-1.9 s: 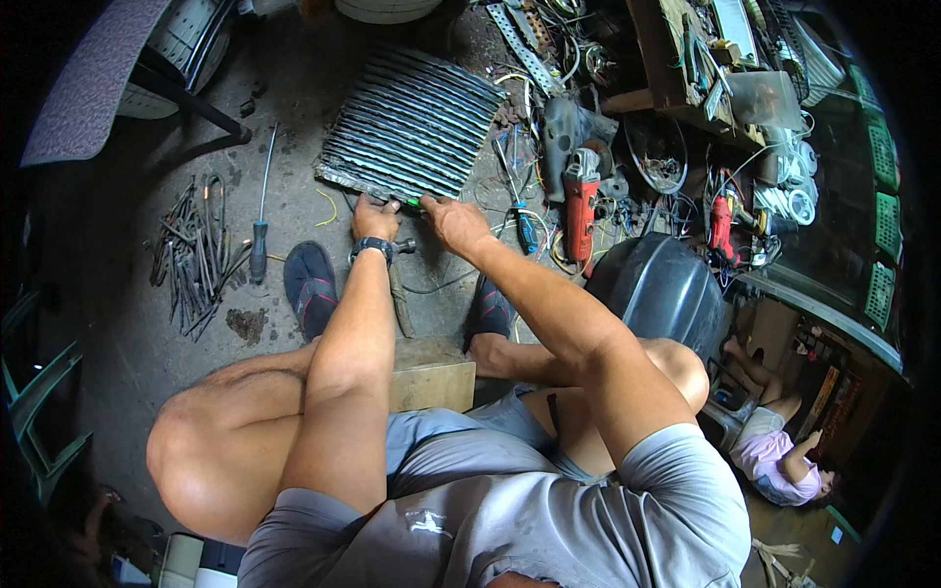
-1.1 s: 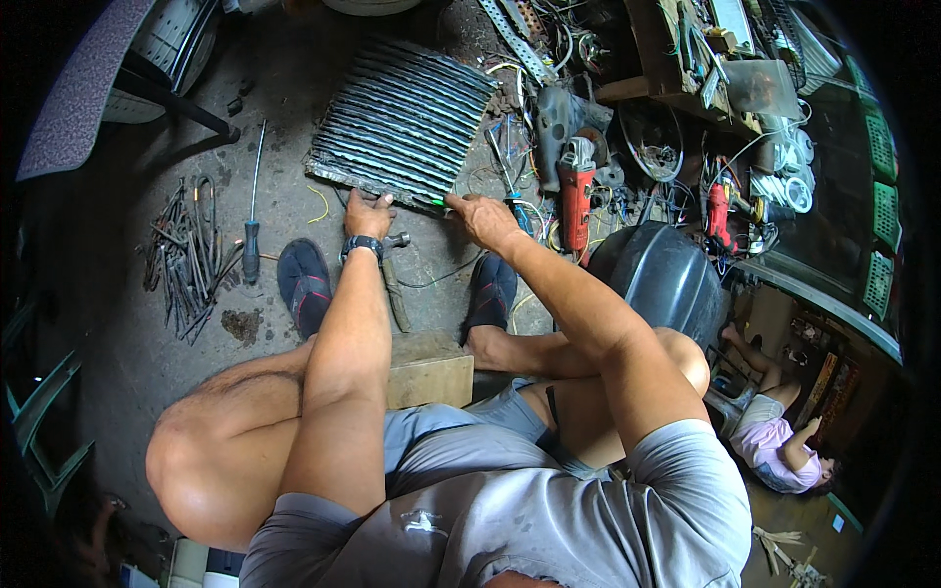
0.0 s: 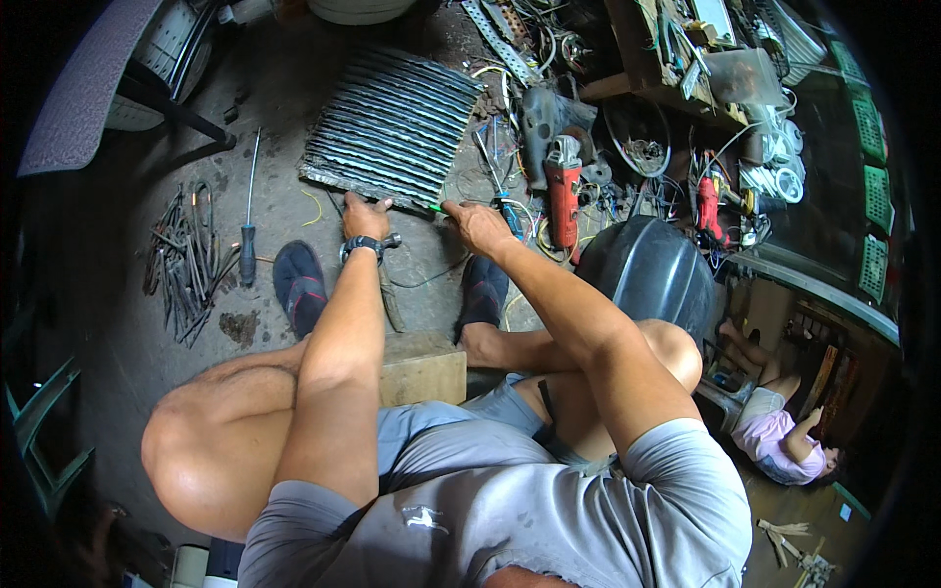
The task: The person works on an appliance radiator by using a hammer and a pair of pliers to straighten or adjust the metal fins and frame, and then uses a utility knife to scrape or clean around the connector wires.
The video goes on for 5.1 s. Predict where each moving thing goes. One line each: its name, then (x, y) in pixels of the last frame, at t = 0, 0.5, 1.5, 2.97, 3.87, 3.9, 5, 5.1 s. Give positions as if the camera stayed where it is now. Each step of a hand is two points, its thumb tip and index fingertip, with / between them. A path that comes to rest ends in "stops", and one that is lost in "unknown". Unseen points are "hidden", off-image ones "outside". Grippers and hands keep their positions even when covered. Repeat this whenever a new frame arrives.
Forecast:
green utility knife: (434, 207) (453, 214) (290, 170) (382, 164) (497, 206) (509, 214) (493, 213) (493, 213)
claw hammer: (387, 282) (387, 282) (387, 282) (387, 282) (387, 282) (387, 282) (414, 276) (395, 273)
long blue-handled screwdriver: (249, 215) (249, 215) (249, 215) (249, 215) (249, 215) (249, 215) (264, 198) (244, 204)
left hand: (386, 201)/(359, 199) (399, 202)/(357, 198) (321, 179)/(319, 183) (334, 180)/(315, 185) (322, 183)/(327, 146) (315, 183)/(326, 149) (274, 218)/(261, 201) (256, 241)/(244, 221)
right hand: (454, 218)/(446, 210) (470, 225)/(468, 215) (346, 182)/(345, 172) (412, 185)/(420, 171) (476, 229)/(492, 219) (480, 230)/(496, 220) (408, 282)/(420, 272) (392, 281)/(403, 267)

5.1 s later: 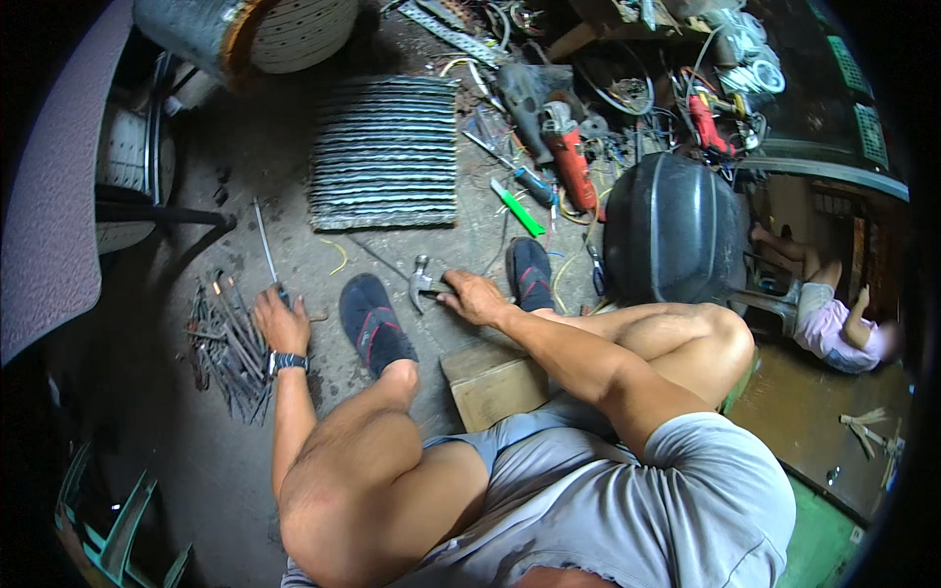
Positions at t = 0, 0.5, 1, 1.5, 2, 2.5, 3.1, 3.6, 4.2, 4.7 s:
claw hammer: (444, 288) (458, 284) (452, 288) (470, 273) (459, 215) (438, 214) (423, 209) (414, 215) (445, 215) (502, 240)
long blue-handled screwdriver: (273, 270) (289, 264) (368, 241) (345, 232) (348, 223) (339, 220) (333, 213) (319, 216) (324, 216) (380, 229)
left hand: (297, 301)/(278, 286) (299, 296)/(282, 278) (353, 261)/(347, 250) (330, 239)/(320, 240) (332, 225)/(321, 227) (328, 223)/(317, 223) (322, 216)/(309, 214) (307, 216)/(295, 213) (314, 221)/(304, 226) (373, 234)/(363, 236)
right hand: (443, 297)/(449, 280) (469, 246)/(477, 234) (447, 297)/(451, 276) (470, 282)/(478, 270) (447, 226)/(456, 216) (432, 226)/(442, 218) (423, 230)/(427, 218) (422, 228)/(421, 217) (439, 233)/(449, 218) (494, 251)/(506, 242)

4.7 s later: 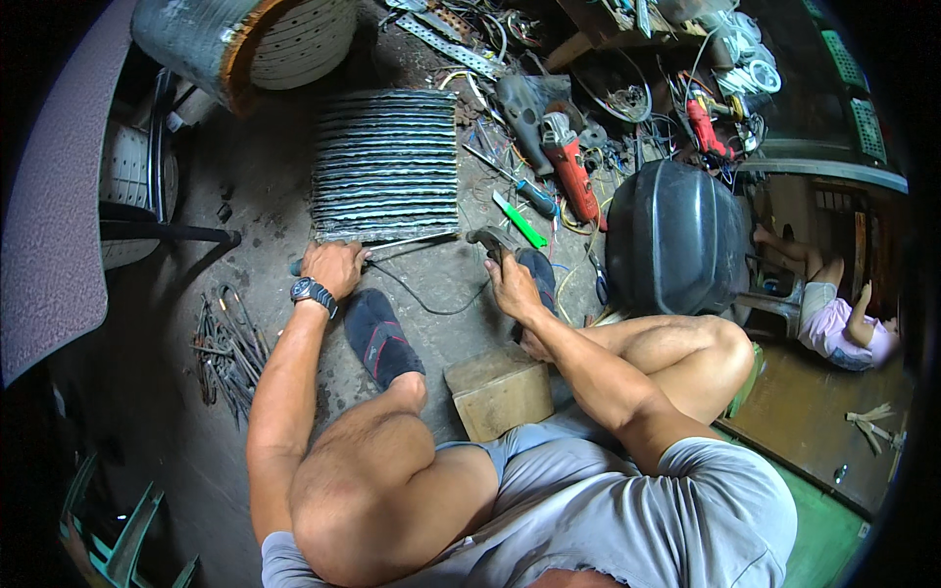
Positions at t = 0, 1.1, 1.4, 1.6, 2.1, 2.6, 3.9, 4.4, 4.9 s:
claw hammer: (496, 251) (490, 239) (491, 233) (488, 242) (478, 256) (477, 250) (458, 245) (442, 251) (447, 250)
long blue-handled screwdriver: (372, 248) (378, 250) (377, 249) (379, 254) (381, 256) (363, 252) (348, 246) (349, 243) (339, 246)
left hand: (367, 252)/(357, 255) (372, 253)/(362, 256) (373, 254)/(363, 256) (375, 257)/(365, 262) (377, 258)/(366, 260) (352, 253)/(343, 257) (336, 247)/(326, 250) (338, 243)/(328, 247) (329, 246)/(318, 249)
right hand: (488, 263)/(500, 253) (483, 252)/(493, 242) (483, 243)/(491, 233) (480, 253)/(486, 247) (474, 268)/(482, 257) (469, 264)/(478, 250) (449, 259)/(457, 251) (441, 266)/(447, 251) (437, 266)/(441, 251)

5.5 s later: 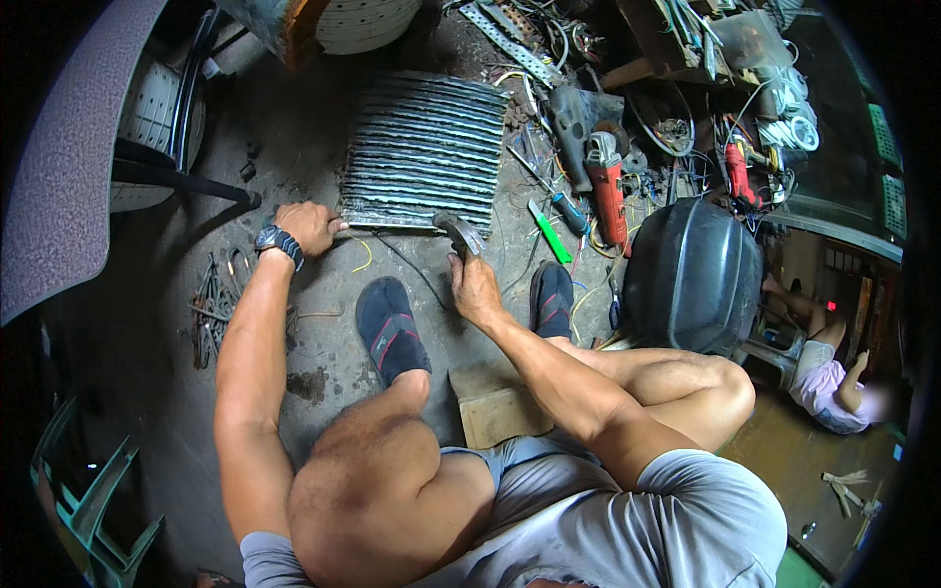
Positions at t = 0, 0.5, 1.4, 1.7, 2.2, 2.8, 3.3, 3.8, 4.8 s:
claw hammer: (465, 244) (450, 243) (434, 240) (439, 240) (433, 242) (412, 239) (404, 229) (398, 230) (437, 288)
long blue-handled screwdriver: (356, 228) (355, 223) (339, 222) (330, 222) (329, 220) (319, 220) (305, 221) (301, 217) (299, 229)
left hand: (345, 223)/(333, 223) (350, 219)/(330, 220) (333, 222)/(323, 220) (321, 220)/(310, 220) (316, 218)/(308, 217) (308, 218)/(298, 220) (299, 217)/(292, 219) (293, 215)/(285, 216) (288, 231)/(286, 229)
right hand: (452, 259)/(460, 256) (446, 260)/(454, 250) (434, 260)/(443, 248) (431, 261)/(442, 251) (425, 256)/(433, 244) (414, 251)/(422, 240) (406, 250)/(412, 234) (395, 249)/(400, 236) (442, 293)/(445, 282)

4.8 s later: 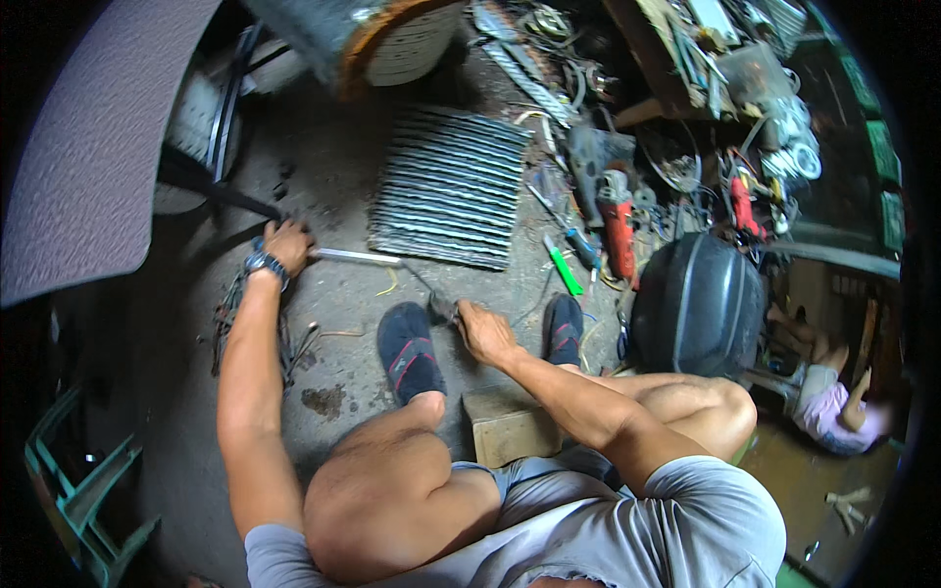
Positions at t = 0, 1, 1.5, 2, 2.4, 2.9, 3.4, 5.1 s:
claw hammer: (453, 313) (477, 324) stops
long blue-handled screwdriver: (322, 251) (319, 271) stops
teal and black screwdriver: (565, 226) (592, 275) (587, 280) (600, 275) (572, 273) (563, 269) (530, 265) (525, 287)
left hand: (310, 253)/(307, 251) (405, 260)/(406, 219) (406, 260)/(402, 222) (407, 254)/(403, 210) (404, 256)/(394, 212) (402, 254)/(394, 209) (404, 255)/(395, 210) (424, 258)/(406, 206)
right hand: (457, 319)/(460, 309) (605, 293)/(609, 272) (599, 296)/(596, 275) (616, 290)/(609, 270) (584, 288)/(580, 268) (571, 281)/(569, 262) (541, 280)/(534, 263) (518, 294)/(519, 275)

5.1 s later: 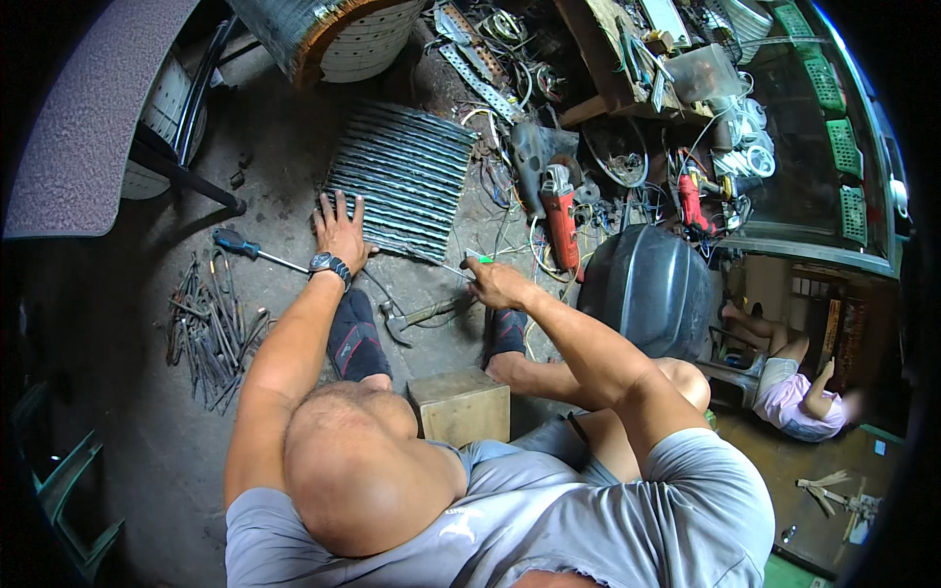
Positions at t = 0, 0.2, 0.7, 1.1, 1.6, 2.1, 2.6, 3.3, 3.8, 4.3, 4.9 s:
teal and black screwdriver: (469, 275) (423, 258) (479, 237) (530, 220) (511, 215) (488, 209) (617, 242) (562, 228) (539, 223) (638, 327) hidden
thin metal tube: hidden hidden hidden hidden (385, 265) (385, 263) (408, 208) (547, 211) (450, 163) (502, 229) (424, 124)
left hand: (375, 248)/(359, 198) (375, 248)/(360, 197) (369, 242)/(359, 195) (381, 243)/(364, 199) (366, 248)/(353, 199) (364, 244)/(351, 204) (332, 218)/(312, 181) (492, 236)/(474, 219) (398, 228)/(394, 232) (495, 242)/(466, 250) (417, 140)/(411, 159)
right hand: (464, 285)/(466, 267) (418, 260)/(433, 251) (414, 267)/(420, 259) (435, 250)/(437, 247) (404, 272)/(411, 280) (411, 267)/(422, 267) (495, 244)/(510, 239) (570, 244)/(565, 233) (538, 240)/(541, 228) (516, 244)/(530, 217) (462, 114)/(435, 143)

